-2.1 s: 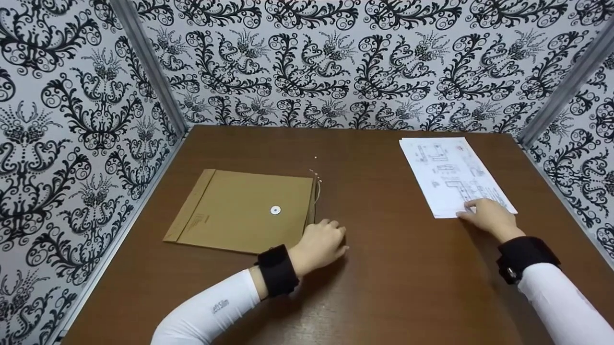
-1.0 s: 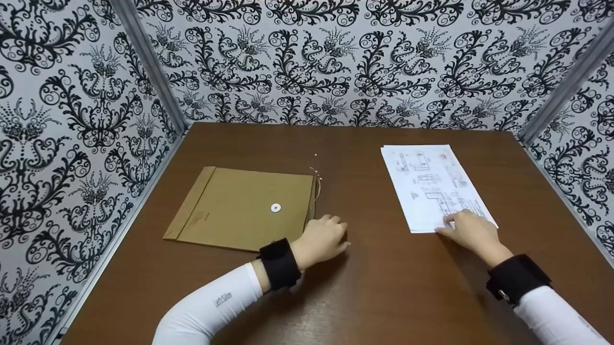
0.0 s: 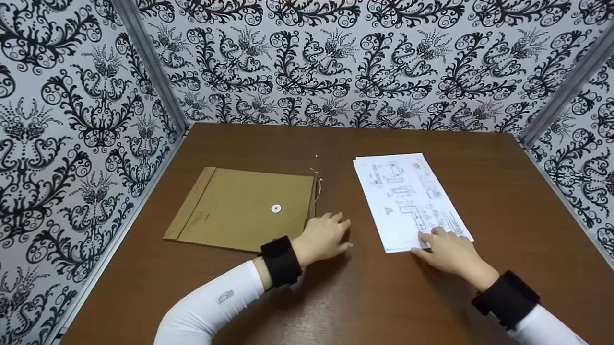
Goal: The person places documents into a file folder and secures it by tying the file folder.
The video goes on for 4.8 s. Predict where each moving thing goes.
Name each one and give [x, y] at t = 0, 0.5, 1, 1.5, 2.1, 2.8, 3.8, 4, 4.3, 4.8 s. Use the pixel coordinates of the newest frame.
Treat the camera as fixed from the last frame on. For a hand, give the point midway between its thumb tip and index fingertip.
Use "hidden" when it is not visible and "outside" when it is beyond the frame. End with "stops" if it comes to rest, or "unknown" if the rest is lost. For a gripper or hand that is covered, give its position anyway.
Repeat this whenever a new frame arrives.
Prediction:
stack of white technical drawings: [410, 200] [401, 206] [393, 209] stops
right hand: [417, 248] [405, 256] [395, 261] [392, 263] [404, 236] [422, 221] [430, 215] [431, 215] [430, 218] [424, 216]

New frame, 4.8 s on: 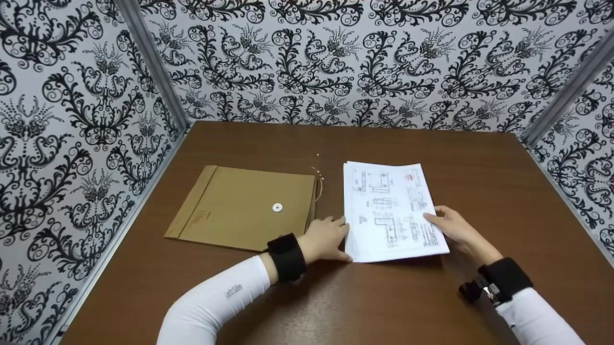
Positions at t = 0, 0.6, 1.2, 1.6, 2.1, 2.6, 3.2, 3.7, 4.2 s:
stack of white technical drawings: [391, 211] [391, 212] [395, 203] [398, 199] [398, 201] [392, 197] [377, 190] [373, 185] [364, 182]
left hand: [351, 246] [350, 247] [351, 246] [354, 234] [356, 231] [348, 217] [333, 202] [328, 195] [319, 191]
right hand: [426, 216] [415, 222] [421, 221] [427, 219] [427, 217] [420, 212] [402, 203] [396, 199] [392, 195]

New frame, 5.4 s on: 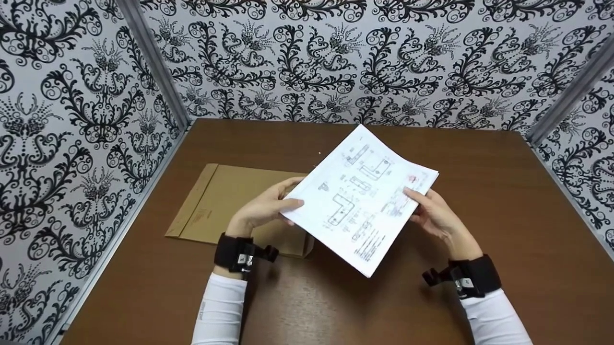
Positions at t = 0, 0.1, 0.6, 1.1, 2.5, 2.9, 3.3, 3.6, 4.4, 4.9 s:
stack of white technical drawings: [361, 196] [360, 198] [357, 203] [357, 205] [368, 179] [366, 180] [360, 184] [353, 187] [359, 202] [359, 209]
left hand: [308, 195] [307, 195] [301, 197] [301, 196] [324, 189] [323, 190] [319, 189] [313, 189] [314, 198] [314, 203]
right hand: [405, 191] [405, 191] [410, 188] [411, 189] [424, 180] [421, 181] [421, 183] [423, 184] [413, 194] [409, 201]

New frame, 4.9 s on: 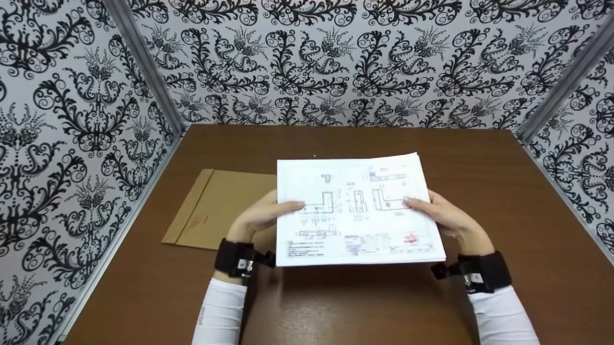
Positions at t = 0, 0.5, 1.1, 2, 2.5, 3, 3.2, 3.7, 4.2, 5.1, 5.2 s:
stack of white technical drawings: [355, 210] [355, 208] [353, 207] [355, 201] [362, 204] [371, 208] [375, 210] [378, 213] [379, 213] [375, 209] [374, 208]
left hand: [310, 205] [309, 206] [307, 204] [289, 200] [297, 209] [311, 216] stops
right hand: [404, 201] [398, 207] [395, 206] [395, 199] [400, 199] [410, 203] [413, 205] [414, 210] [415, 211] [411, 208] [411, 207]

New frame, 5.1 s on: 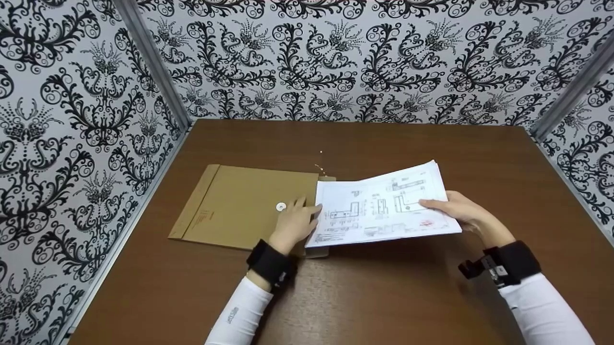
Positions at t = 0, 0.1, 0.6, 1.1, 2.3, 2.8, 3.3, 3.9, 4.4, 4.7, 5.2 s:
stack of white technical drawings: [382, 207] [382, 206] [381, 205] [384, 206] [378, 203] [376, 204] [374, 207] [363, 207] [356, 209] [353, 210] [346, 208]
left hand: [321, 216] [321, 216] [320, 215] [319, 213] [316, 208] [310, 212] stops
right hand: [419, 206] [419, 205] [419, 205] [422, 206] [415, 205] [415, 207] [413, 209] [400, 210] [384, 212] [374, 210] [360, 208]

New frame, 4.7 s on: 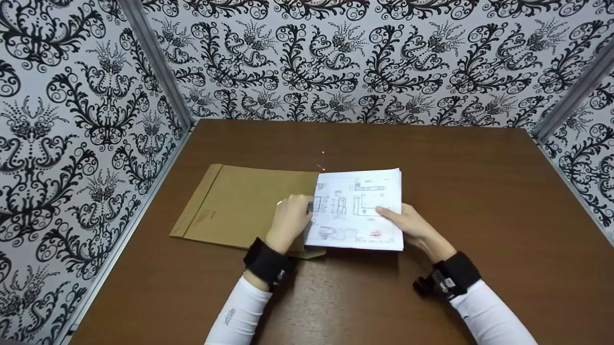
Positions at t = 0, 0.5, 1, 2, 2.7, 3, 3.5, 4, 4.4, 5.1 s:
stack of white technical drawings: [355, 210] [348, 208] [342, 208] [337, 208] [338, 210] [335, 208] [329, 207] [327, 208] stops
right hand: [376, 210] [362, 208] [350, 206] [341, 204] [357, 211] [355, 210] [343, 209] [337, 208] [334, 211] [332, 215]

